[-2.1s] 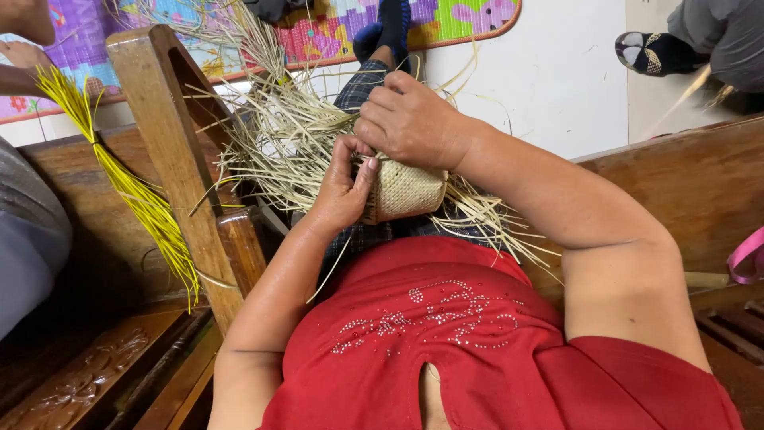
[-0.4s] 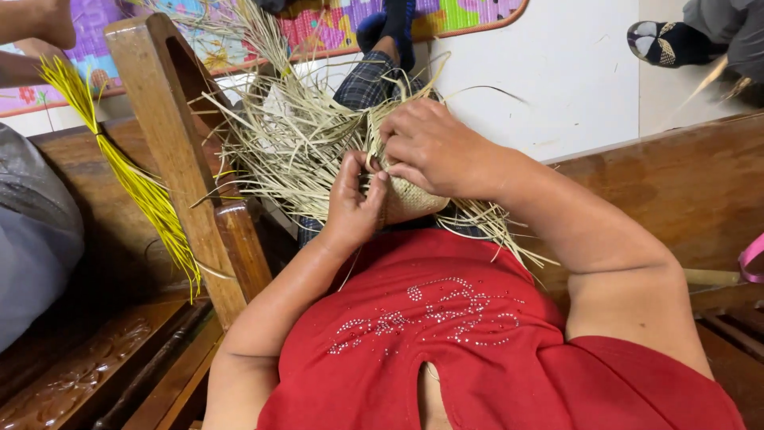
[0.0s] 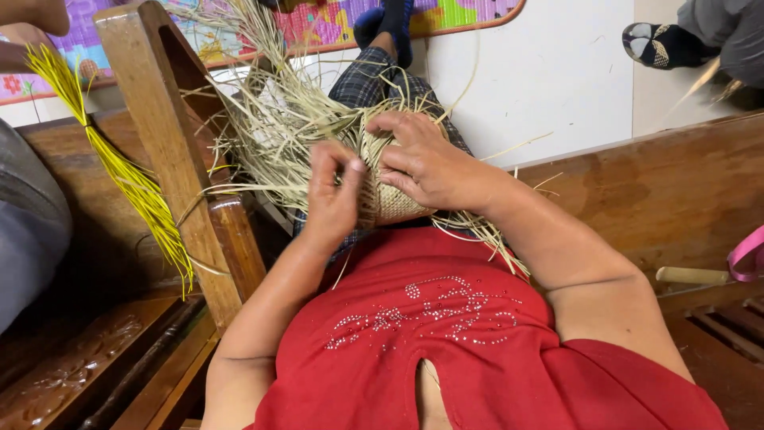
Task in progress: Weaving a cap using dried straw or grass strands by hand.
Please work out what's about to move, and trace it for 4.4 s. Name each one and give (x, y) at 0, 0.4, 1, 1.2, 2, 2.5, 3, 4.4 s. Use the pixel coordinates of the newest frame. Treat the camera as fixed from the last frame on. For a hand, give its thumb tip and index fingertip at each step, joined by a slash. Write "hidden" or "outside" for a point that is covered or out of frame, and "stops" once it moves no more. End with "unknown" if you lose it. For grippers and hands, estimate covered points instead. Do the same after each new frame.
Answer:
left hand: (356, 157)/(354, 165) (245, 182)/(185, 177) (370, 164)/(375, 147) (372, 165)/(374, 147) (354, 162)/(368, 144) (368, 161)/(374, 137) (373, 160)/(373, 157) (370, 161)/(372, 161)
right hand: (381, 179)/(394, 175) (380, 173)/(388, 168) (416, 142)/(425, 133) (505, 31)/(506, 29) (393, 152)/(396, 144) (387, 155)/(389, 156) (404, 148)/(398, 155) (389, 151)/(403, 149)

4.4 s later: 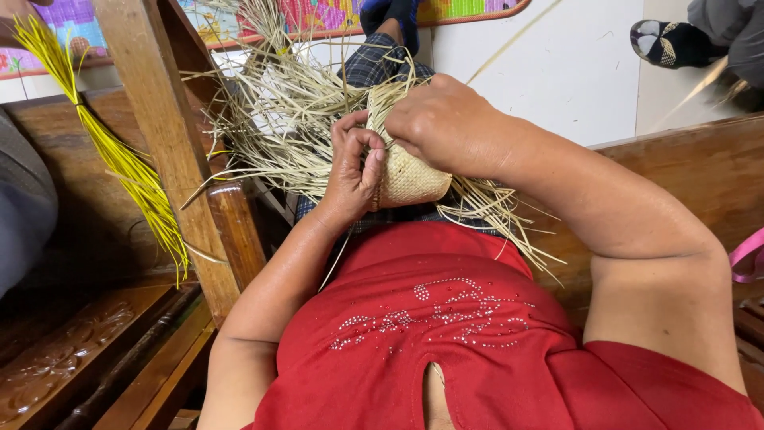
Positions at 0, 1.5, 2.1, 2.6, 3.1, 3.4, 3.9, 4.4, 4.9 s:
partly woven straw cap: (406, 150) (407, 153) (407, 150) (406, 153) (403, 151) (400, 148) (402, 146) (413, 153) (425, 155)
left hand: (378, 150)/(380, 150) (376, 146)/(373, 144) (372, 150)/(369, 145) (367, 145)/(368, 145) (370, 138)/(366, 138) (366, 137)/(360, 133) (364, 132)/(361, 129) (374, 143)/(371, 145) (397, 189)/(388, 189)
right hand: (397, 140)/(413, 139) (377, 146)/(384, 141) (389, 93)/(396, 94) (326, 112)/(323, 109) (319, 106)/(306, 98) (364, 147)/(363, 130) (379, 127)/(388, 130) (432, 107)/(434, 113) (460, 135)/(453, 105)

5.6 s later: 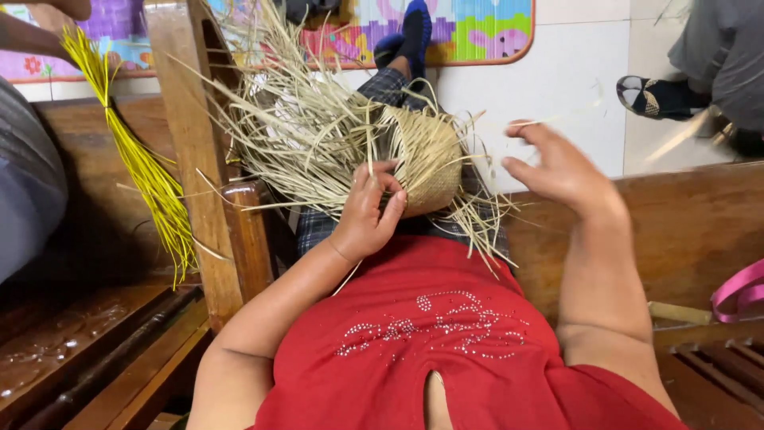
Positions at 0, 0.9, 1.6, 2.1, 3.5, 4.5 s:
left hand: (402, 195)/(396, 193) (146, 155)/(134, 173) (398, 188)/(388, 158) (381, 174)/(378, 164) (387, 191)/(369, 152) (398, 183)/(382, 147)
right hand: (510, 165)/(508, 133) (396, 140)/(386, 108) (390, 133)/(385, 102) (384, 126)/(382, 97) (411, 152)/(446, 142) (399, 170)/(407, 161)

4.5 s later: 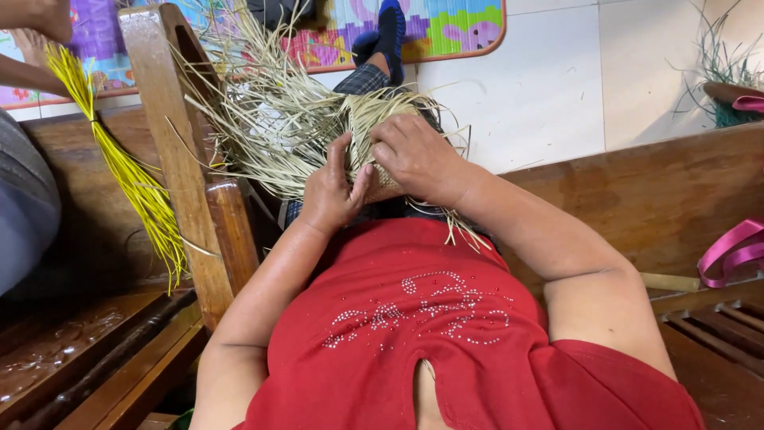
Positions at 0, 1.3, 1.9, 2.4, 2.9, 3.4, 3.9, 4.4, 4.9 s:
left hand: (370, 170)/(353, 137) (354, 165)/(348, 130) (362, 165)/(362, 152) (361, 165)/(362, 161) (360, 166)/(358, 160) (353, 165)/(357, 163) (362, 163)/(351, 146) (357, 162)/(353, 157) (351, 155)/(347, 155)
right hand: (369, 157)/(377, 149) (373, 162)/(377, 155) (385, 125)/(396, 126) (405, 129)/(390, 129) (362, 167)/(361, 162) (363, 133)/(361, 137) (327, 148)/(331, 144) (363, 159)/(360, 155) (372, 126)/(377, 125)

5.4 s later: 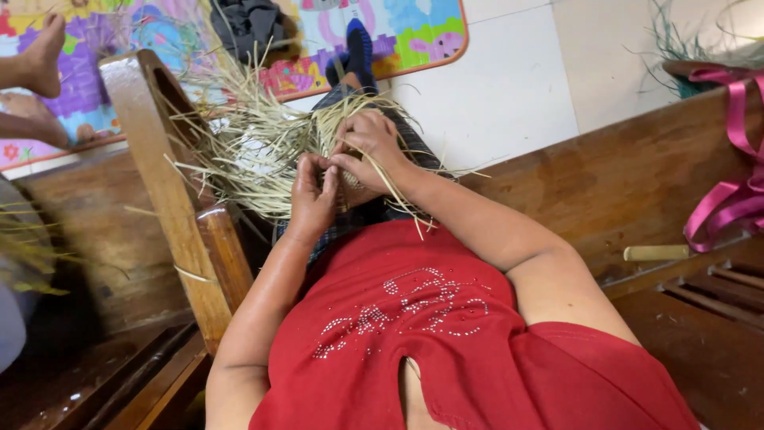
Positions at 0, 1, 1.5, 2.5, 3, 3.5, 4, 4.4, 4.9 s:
right hand: (330, 159)/(335, 154) (334, 160)/(333, 109) (326, 149)/(328, 142) (299, 146)/(294, 142) (326, 153)/(332, 151) (332, 150)/(323, 139) (320, 148)/(329, 143) (326, 162)/(334, 157) (329, 157)/(331, 151)

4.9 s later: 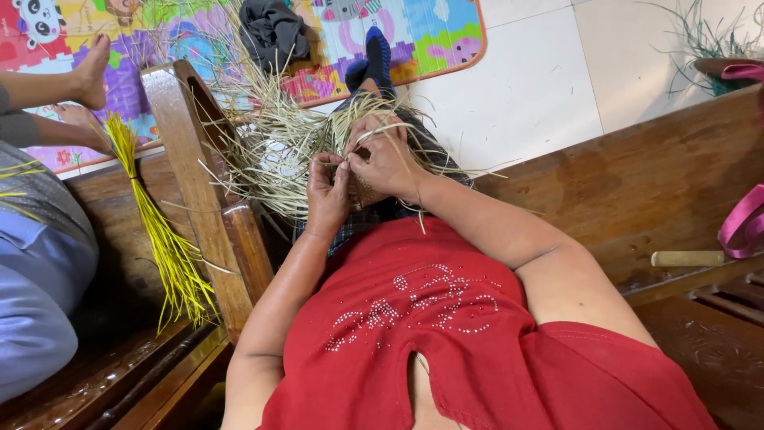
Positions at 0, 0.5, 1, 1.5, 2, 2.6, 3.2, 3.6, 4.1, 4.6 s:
left hand: (341, 163)/(337, 161) (340, 165)/(341, 162) (339, 164)/(339, 161) (343, 164)/(339, 153) (340, 163)/(337, 162) (329, 164)/(330, 161) (323, 162)/(328, 160) (321, 161)/(322, 160) (342, 164)/(324, 156) (338, 158)/(328, 151)
right hand: (346, 158)/(348, 153) (352, 156)/(353, 154) (315, 157)/(314, 158) (313, 165)/(311, 161) (342, 160)/(343, 156) (341, 162)/(347, 158) (350, 149)/(355, 144) (349, 147)/(355, 143) (350, 148)/(355, 144) (350, 142)/(346, 124)

